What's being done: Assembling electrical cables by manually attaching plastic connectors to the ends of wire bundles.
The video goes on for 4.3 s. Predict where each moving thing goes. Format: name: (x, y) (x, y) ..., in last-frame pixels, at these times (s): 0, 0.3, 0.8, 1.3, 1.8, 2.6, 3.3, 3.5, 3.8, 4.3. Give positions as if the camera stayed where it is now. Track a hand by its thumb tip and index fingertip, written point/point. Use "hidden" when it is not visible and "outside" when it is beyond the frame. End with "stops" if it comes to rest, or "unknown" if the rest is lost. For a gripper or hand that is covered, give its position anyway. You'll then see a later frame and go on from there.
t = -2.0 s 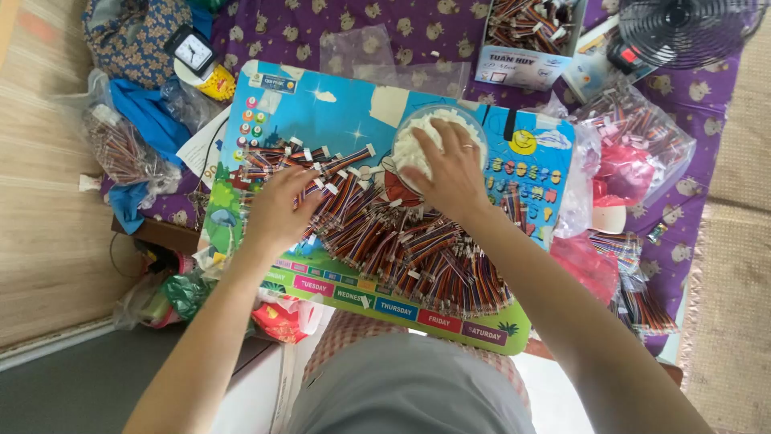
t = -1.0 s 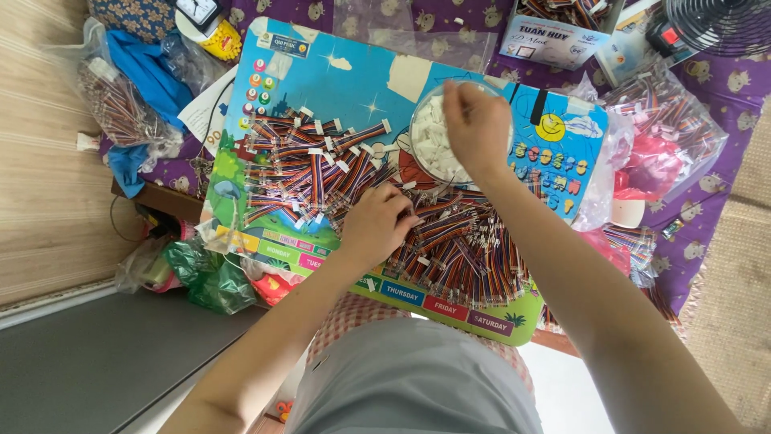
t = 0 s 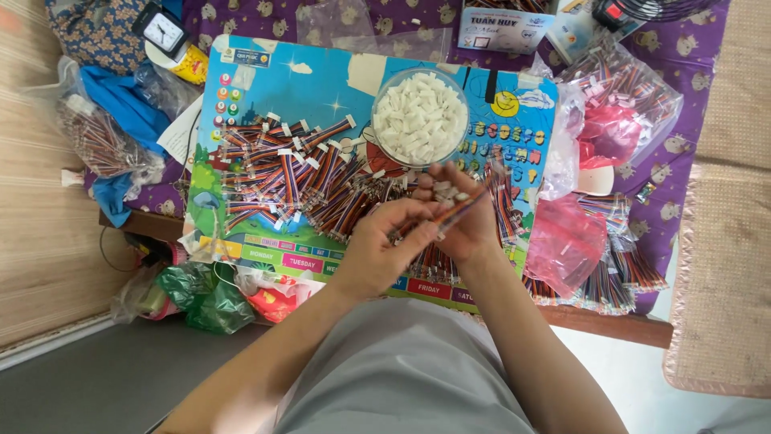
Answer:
handful of white plastic connectors: (447, 193) (443, 244) hidden hidden hidden hidden hidden hidden (486, 267) (480, 270)
multicolored ribbon cable: (464, 205) (435, 182) (415, 210) (407, 223) (417, 280) (409, 265) (409, 279) (409, 278) (413, 277) (415, 270)
white plastic connector: hidden hidden hidden hidden hidden (433, 253) (442, 267) (441, 265) (445, 264) (437, 259)
left hand: (438, 228)/(440, 226) (428, 211)/(423, 217) (424, 234)/(436, 223) (414, 212)/(429, 206) (444, 273)/(448, 278) (429, 276)/(433, 286) (422, 284)/(428, 287) (422, 283)/(426, 285) (423, 282)/(430, 283) (421, 268)/(427, 277)
right hand: (450, 164)/(435, 171) (431, 210)/(415, 218) (419, 248)/(408, 250) (419, 269)/(409, 266) (438, 234)/(424, 237) (442, 274)/(434, 259) (452, 278)/(442, 262) (451, 275)/(441, 256) (451, 274)/(444, 259) (437, 265)/(440, 252)

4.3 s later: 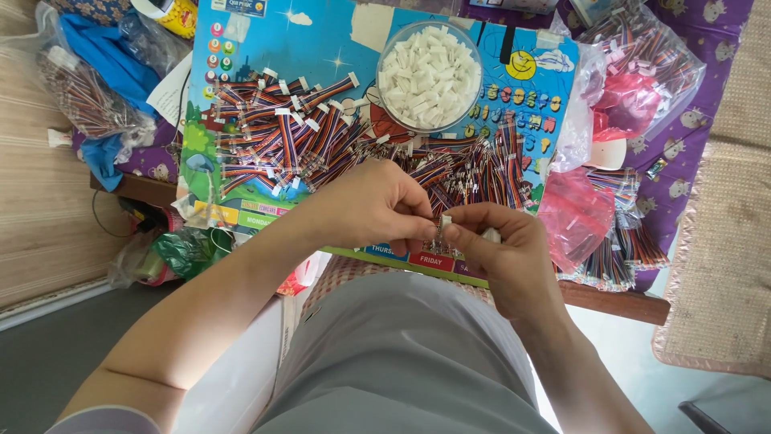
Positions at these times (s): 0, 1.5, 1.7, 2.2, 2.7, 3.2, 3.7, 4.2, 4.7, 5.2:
multicolored ribbon cable: hidden (516, 187) (524, 183) (475, 171) (443, 220) (443, 239) (443, 234) (440, 245) (430, 220) (418, 236)
left hand: (430, 232)/(436, 241) (382, 149)/(385, 128) (410, 165)/(418, 165) (472, 202)/(483, 202) (469, 201)/(480, 210) (475, 231)/(477, 238) (468, 222)/(467, 236) (464, 229)/(469, 235) (459, 200)/(465, 208) (445, 227)/(451, 237)
right hand: (445, 230)/(448, 217) (511, 209)/(519, 208) (521, 201)/(535, 209) (463, 217)/(454, 232) (495, 206)/(480, 194) (475, 190)/(457, 196) (482, 196)/(472, 192) (476, 186)/(456, 202) (496, 169)/(468, 162) (478, 210)/(448, 178)

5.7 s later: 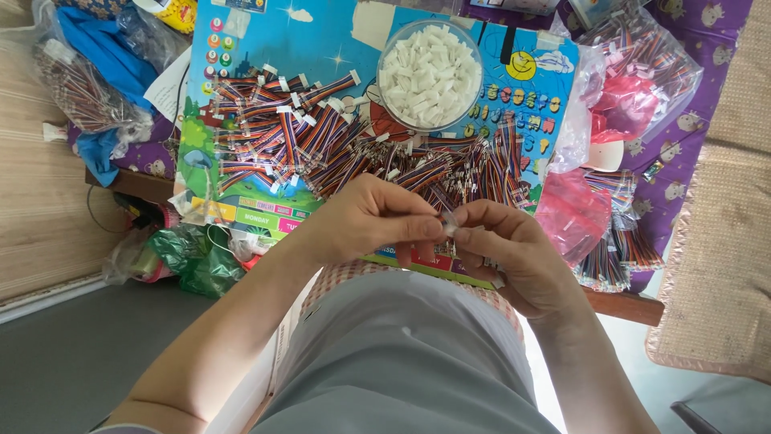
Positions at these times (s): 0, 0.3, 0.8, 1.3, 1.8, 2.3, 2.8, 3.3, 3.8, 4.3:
handful of white plastic connectors: (492, 265) (491, 264) (501, 240) (502, 241) (502, 244) (494, 244) (494, 248) stops
multicolored ribbon cable: (412, 235) (411, 240) (418, 242) (407, 248) (405, 250) (403, 253) (392, 251) (395, 255) (407, 253) (409, 251)
white plastic connector: (449, 223) (445, 233) (448, 230) (455, 231) (454, 236) (449, 243) stops
left hand: (437, 231)/(446, 237) (434, 244)/(440, 250) (440, 247)/(447, 254) (437, 245)/(439, 254) (438, 247)/(446, 250) (430, 254)/(440, 259) (429, 256)/(431, 267) (432, 258)/(440, 263) stops
right hand: (459, 239)/(453, 226) (460, 232)/(450, 227) (456, 246)/(452, 226) (463, 246)/(456, 222) (463, 246)/(457, 226) (459, 254)/(455, 234) (458, 259)/(454, 237) (460, 261)/(454, 240) (458, 258)/(453, 241) (457, 252)/(453, 239)

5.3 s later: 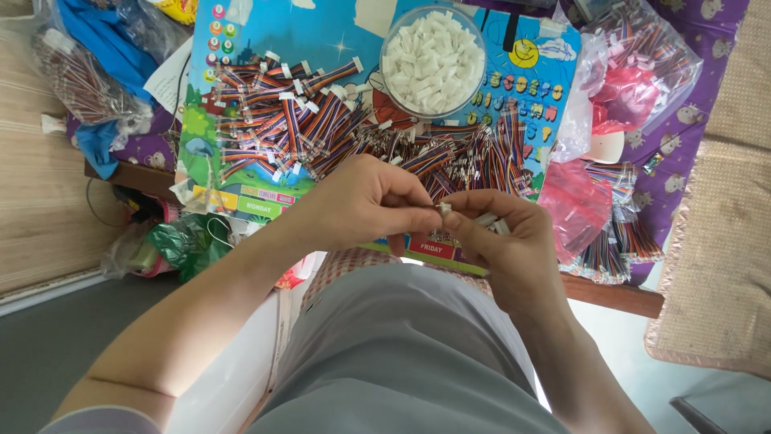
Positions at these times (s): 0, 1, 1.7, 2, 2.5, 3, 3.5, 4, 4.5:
handful of white plastic connectors: (492, 224) (496, 217) (497, 216) (498, 218) (492, 224) (492, 219) (474, 220) hidden hidden
multicolored ribbon cable: (419, 210) (427, 201) (430, 201) (428, 206) (428, 212) (431, 201) (412, 206) (289, 90) hidden
left hand: (433, 223)/(438, 229) (432, 183)/(410, 216) (437, 187)/(422, 216) (442, 197)/(424, 215) (432, 208)/(442, 219) (432, 198)/(430, 204) (420, 212)/(421, 223) (304, 95)/(299, 72) (390, 133)/(394, 120)
right hand: (445, 219)/(449, 204) (453, 213)/(454, 198) (454, 215)/(454, 201) (455, 218)/(457, 204) (446, 218)/(449, 205) (451, 214)/(456, 201) (436, 216)/(439, 207) (518, 195)/(522, 196) (509, 206)/(527, 201)

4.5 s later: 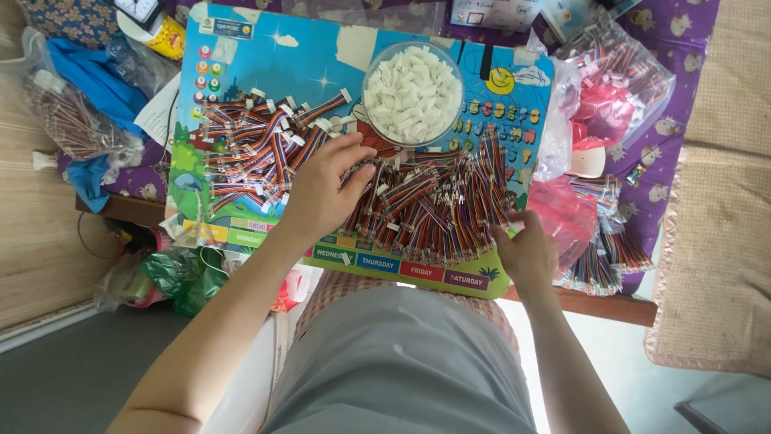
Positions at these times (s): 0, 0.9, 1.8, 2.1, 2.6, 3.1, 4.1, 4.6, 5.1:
multicolored ribbon cable: (498, 205) (453, 191) (432, 257) (435, 240) (419, 233) (408, 244) (400, 255) (388, 259) (399, 257)
white plastic connector: hidden hidden hidden hidden hidden (448, 224) (433, 245) stops
left hand: (370, 168)/(373, 154) (457, 227)/(470, 221) (460, 244)/(459, 258) (451, 239)/(454, 243) (440, 239)/(447, 240) (430, 255)/(438, 255) (416, 259)/(424, 260) (417, 262)/(421, 266) (415, 266)/(420, 267)
right hand: (493, 228)/(510, 221) (451, 233)/(442, 239) (478, 213)/(456, 215) (469, 210)/(449, 229) (465, 211)/(439, 208) (454, 240)/(430, 220) (441, 253)/(432, 241) stops

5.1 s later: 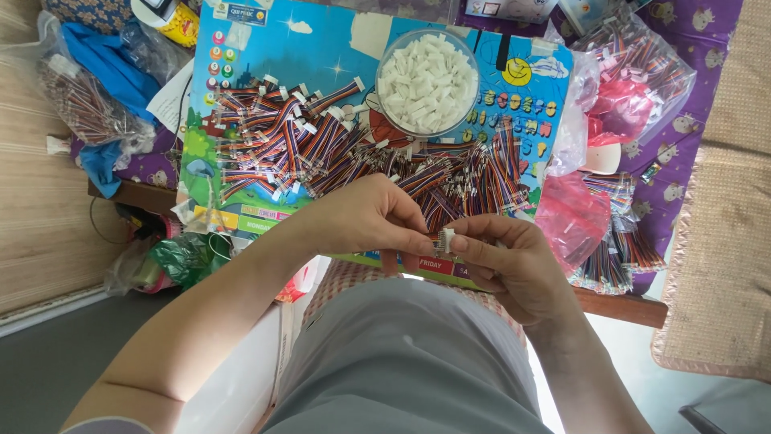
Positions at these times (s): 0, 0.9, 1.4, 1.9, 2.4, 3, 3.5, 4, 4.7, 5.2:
multicolored ribbon cable: (412, 246) (423, 230) (422, 224) (300, 104) hidden hidden hidden hidden hidden hidden
multicolored ribbon cable: hidden hidden hidden hidden (499, 168) (477, 163) (449, 195) (438, 240) (435, 215) (423, 229)
white plastic connector: (447, 240) (445, 225) (440, 223) hidden hidden hidden hidden hidden hidden hidden
left hand: (430, 255)/(434, 256) (429, 231)/(434, 248) (427, 217)/(419, 243) (323, 117)/(314, 90) (456, 163)/(483, 143) (466, 190)/(478, 180) (464, 175)/(478, 178) (466, 218)/(469, 223) (454, 209)/(462, 217) (447, 221)/(455, 232)
right hand: (456, 245)/(449, 232) (445, 233)/(448, 223) (436, 231)/(437, 224) (517, 171)/(523, 174) (503, 181)/(504, 181) (461, 200)/(451, 215) (447, 243)/(451, 253) (470, 186)/(456, 198) (487, 179)/(460, 173) (480, 212)/(452, 189)

